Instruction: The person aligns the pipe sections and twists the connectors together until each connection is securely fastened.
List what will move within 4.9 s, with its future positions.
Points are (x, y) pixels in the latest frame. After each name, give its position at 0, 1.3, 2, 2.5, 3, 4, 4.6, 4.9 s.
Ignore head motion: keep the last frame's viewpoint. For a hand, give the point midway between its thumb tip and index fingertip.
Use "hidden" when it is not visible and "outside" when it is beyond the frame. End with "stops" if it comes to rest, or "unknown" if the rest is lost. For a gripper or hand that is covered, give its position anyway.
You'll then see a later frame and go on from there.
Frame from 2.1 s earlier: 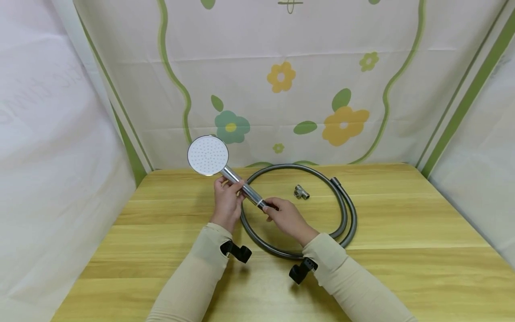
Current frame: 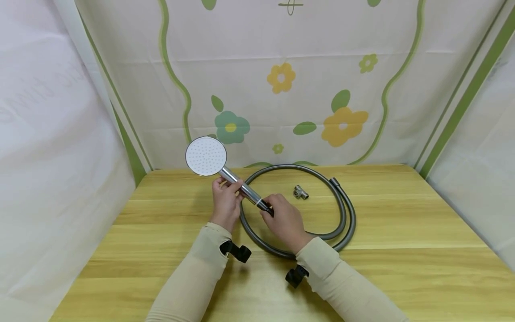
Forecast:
right hand: (261, 210) (260, 209) (258, 209) (258, 210) (257, 212) (254, 212) (250, 213) (249, 213)

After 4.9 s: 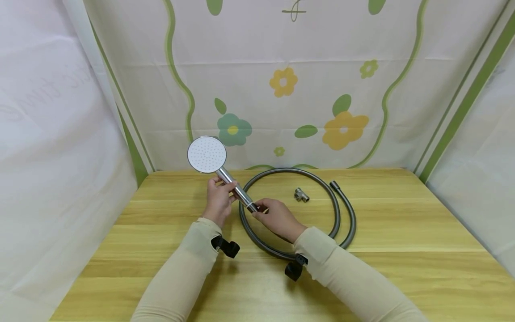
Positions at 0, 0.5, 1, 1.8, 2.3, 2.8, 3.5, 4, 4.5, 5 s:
chrome shower head with white face: (218, 167) (215, 167) (214, 168) (213, 171) (214, 173) (213, 174) (214, 178) (214, 179) stops
left hand: (228, 179) (226, 179) (224, 180) (222, 183) (222, 184) (220, 186) (223, 188) (224, 190) stops
right hand: (251, 213) (249, 214) (246, 214) (244, 218) (244, 220) (241, 222) (243, 221) (247, 220) (252, 221) (256, 223)

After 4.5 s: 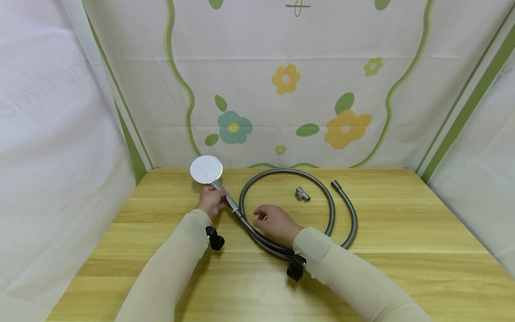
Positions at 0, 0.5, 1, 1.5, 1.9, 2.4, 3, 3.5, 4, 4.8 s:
right hand: (252, 221) (256, 223) (261, 222) (263, 221) (264, 222) (264, 222) (266, 222) (266, 222) (269, 220) (275, 219)

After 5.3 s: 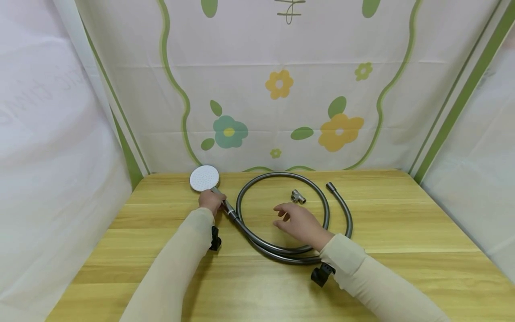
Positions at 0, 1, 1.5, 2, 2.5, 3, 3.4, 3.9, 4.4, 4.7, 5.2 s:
left hand: (220, 197) (212, 191) (217, 186) (231, 182) (245, 181) (253, 179) (259, 179) (266, 177) (270, 175) (273, 175) (277, 176)
right hand: (273, 218) (289, 214) (296, 211) (306, 209) (312, 208) (316, 203) (321, 197) (323, 193) (327, 189) (330, 186) (331, 181)

